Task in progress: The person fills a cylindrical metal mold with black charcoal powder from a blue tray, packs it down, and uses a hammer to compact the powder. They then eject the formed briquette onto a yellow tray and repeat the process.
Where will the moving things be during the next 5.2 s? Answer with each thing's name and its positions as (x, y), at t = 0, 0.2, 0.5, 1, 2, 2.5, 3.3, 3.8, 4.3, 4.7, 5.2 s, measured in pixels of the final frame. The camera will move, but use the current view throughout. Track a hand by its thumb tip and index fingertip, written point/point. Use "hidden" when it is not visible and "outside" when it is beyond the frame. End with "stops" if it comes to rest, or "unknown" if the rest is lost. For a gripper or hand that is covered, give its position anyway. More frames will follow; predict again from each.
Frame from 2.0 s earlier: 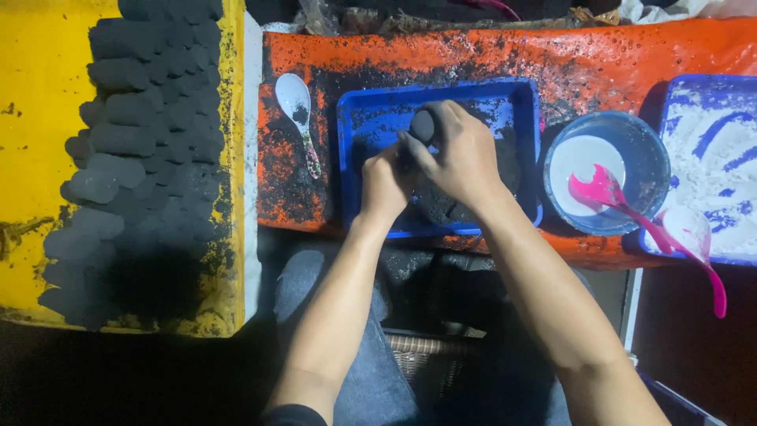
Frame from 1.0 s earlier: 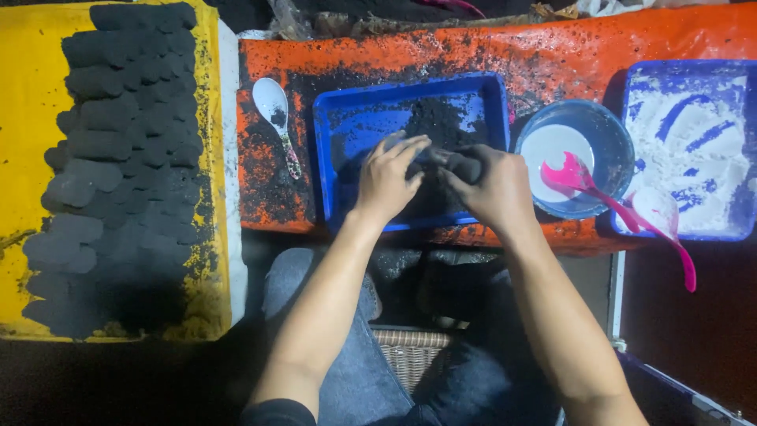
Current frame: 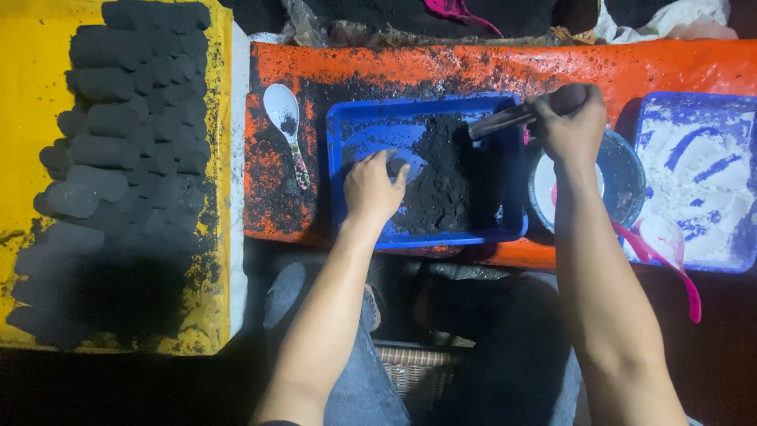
dark tamping rod with handle: (532, 111) (530, 99) (525, 102) (526, 99) (516, 103) stops
black charcoal briquette: (395, 166) (398, 166) (398, 167) (397, 165) (389, 162) (425, 170) (442, 169) (436, 168) (444, 165) (390, 185) (396, 215)
left hand: (404, 169)/(395, 156) (392, 172)/(386, 160) (390, 175)/(385, 160) (377, 169)/(375, 148) (373, 156)/(380, 145) (434, 179)/(428, 139) (442, 184)/(445, 162) (437, 174)/(435, 150) (439, 182)/(422, 132) (406, 185)/(397, 183) (404, 228)/(390, 207)
right hand: (531, 103)/(566, 92) (537, 91)/(562, 85) (531, 92)/(557, 92) (540, 81)/(561, 80) (401, 172)/(404, 148) (439, 167)/(446, 152) (455, 164)/(454, 145) (444, 159)/(438, 154) (448, 160)/(448, 153) (445, 156)/(446, 150) (400, 217)/(403, 209)

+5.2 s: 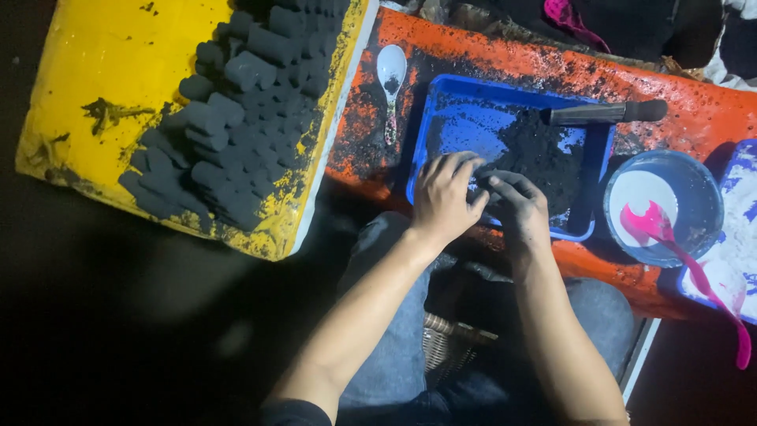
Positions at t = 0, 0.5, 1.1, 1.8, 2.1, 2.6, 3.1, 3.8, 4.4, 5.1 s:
black charcoal briquette: (483, 175) (452, 179) (99, 133) (159, 150) (164, 147) (156, 150) (162, 151) (155, 151) hidden hidden
left hand: (484, 191)/(482, 165) (459, 189)/(453, 171) (130, 130)/(107, 117) (177, 153)/(165, 139) (180, 152)/(166, 138) (179, 150)/(163, 134) (178, 150)/(160, 136) (175, 152)/(150, 131) (337, 54)/(339, 70) (524, 173)/(520, 149)
right hand: (488, 176)/(490, 172) (476, 176)/(469, 174) (513, 198)/(504, 195) (517, 198)/(503, 195) (517, 198)/(501, 200) (521, 196)/(506, 197) (518, 197)/(503, 197) (519, 198)/(502, 199) (574, 178)/(572, 174) (618, 115)/(647, 126)

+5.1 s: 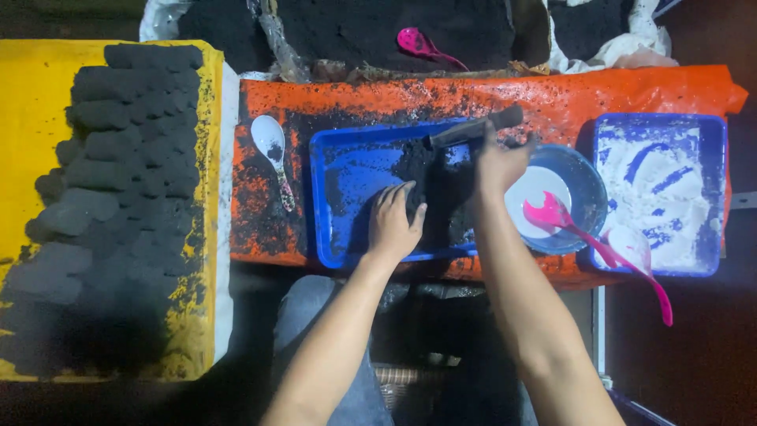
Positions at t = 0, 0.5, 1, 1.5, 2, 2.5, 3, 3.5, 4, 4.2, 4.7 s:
cylindrical metal mold: (458, 134) (451, 133) (398, 167) (395, 170) (396, 173) (374, 161) (374, 167) (378, 170) (379, 173) stops
dark tamping rod with handle: (480, 127) (480, 122) (409, 149) (438, 137) (502, 105) (487, 126) (470, 128) stops
left hand: (424, 208)/(413, 186) (407, 185)/(398, 166) (398, 185)/(388, 161) (401, 185)/(394, 161) (395, 187)/(389, 165) (380, 170)/(367, 150) (386, 173)/(372, 154) (390, 176)/(378, 154) (391, 179)/(382, 158) (397, 183)/(389, 162) (398, 182)/(388, 161)
right hand: (491, 128)/(518, 132) (472, 113)/(499, 115) (390, 156)/(414, 141) (448, 125)/(471, 118) (538, 83)/(545, 70) (504, 109)/(523, 111) (457, 161)/(472, 147) (437, 212)/(428, 197) (433, 206)/(430, 198) (441, 198)/(440, 186) (440, 194)/(444, 186)

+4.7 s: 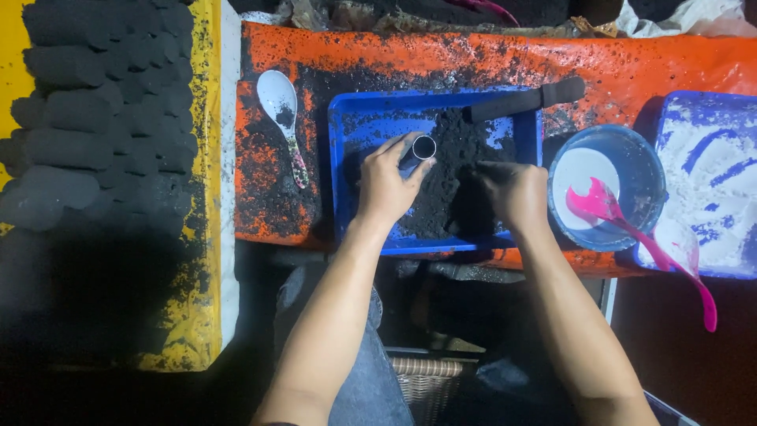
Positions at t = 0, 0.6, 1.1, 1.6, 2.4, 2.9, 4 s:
right hand: (476, 178)/(481, 169) (457, 146)/(456, 131) (424, 152)/(424, 134) (428, 158)/(429, 140) (465, 197)/(454, 179) (469, 156)/(472, 145) (448, 146)/(447, 136)

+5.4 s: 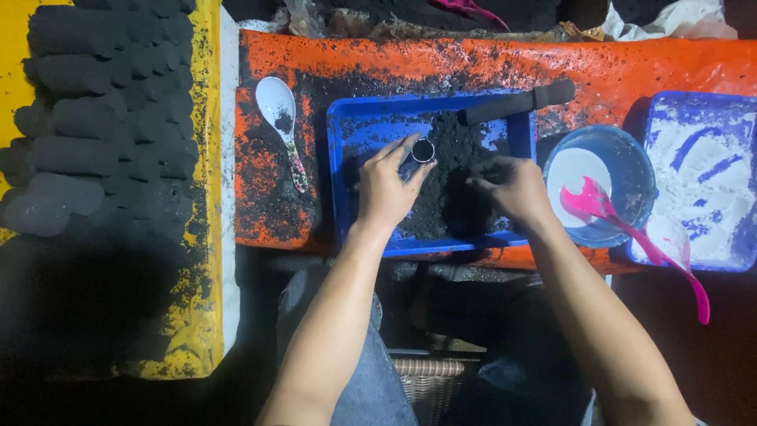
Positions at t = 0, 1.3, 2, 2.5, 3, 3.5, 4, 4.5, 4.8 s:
right hand: (470, 180)/(475, 173) (436, 150)/(435, 137) (437, 149)/(438, 135) (439, 146)/(437, 136) (440, 142)/(434, 136) (436, 141)/(431, 132) (432, 134)/(424, 139) (495, 198)/(495, 196) (488, 200)/(486, 205)

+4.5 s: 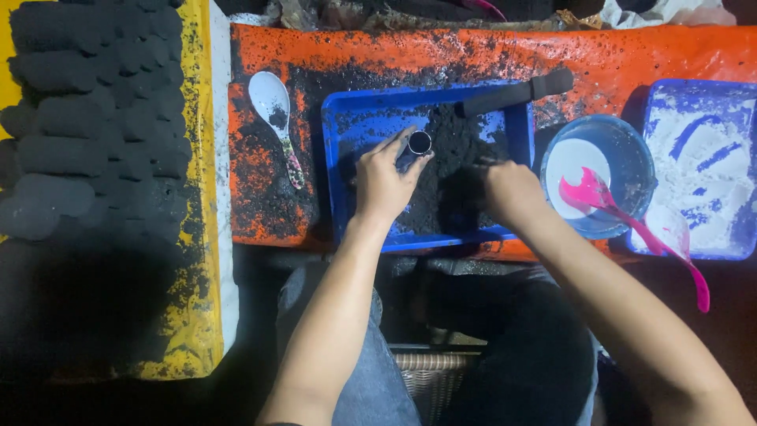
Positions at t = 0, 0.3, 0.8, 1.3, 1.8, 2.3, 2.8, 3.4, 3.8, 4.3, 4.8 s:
right hand: (493, 190)/(493, 188) (486, 193)/(484, 197) (469, 154)/(473, 143) (421, 143)/(421, 129) (455, 140)/(458, 133) (480, 187)/(479, 187) (452, 143)/(452, 127) (429, 142)/(421, 119) (456, 141)/(452, 130) (470, 184)/(470, 187) (439, 137)/(441, 126)

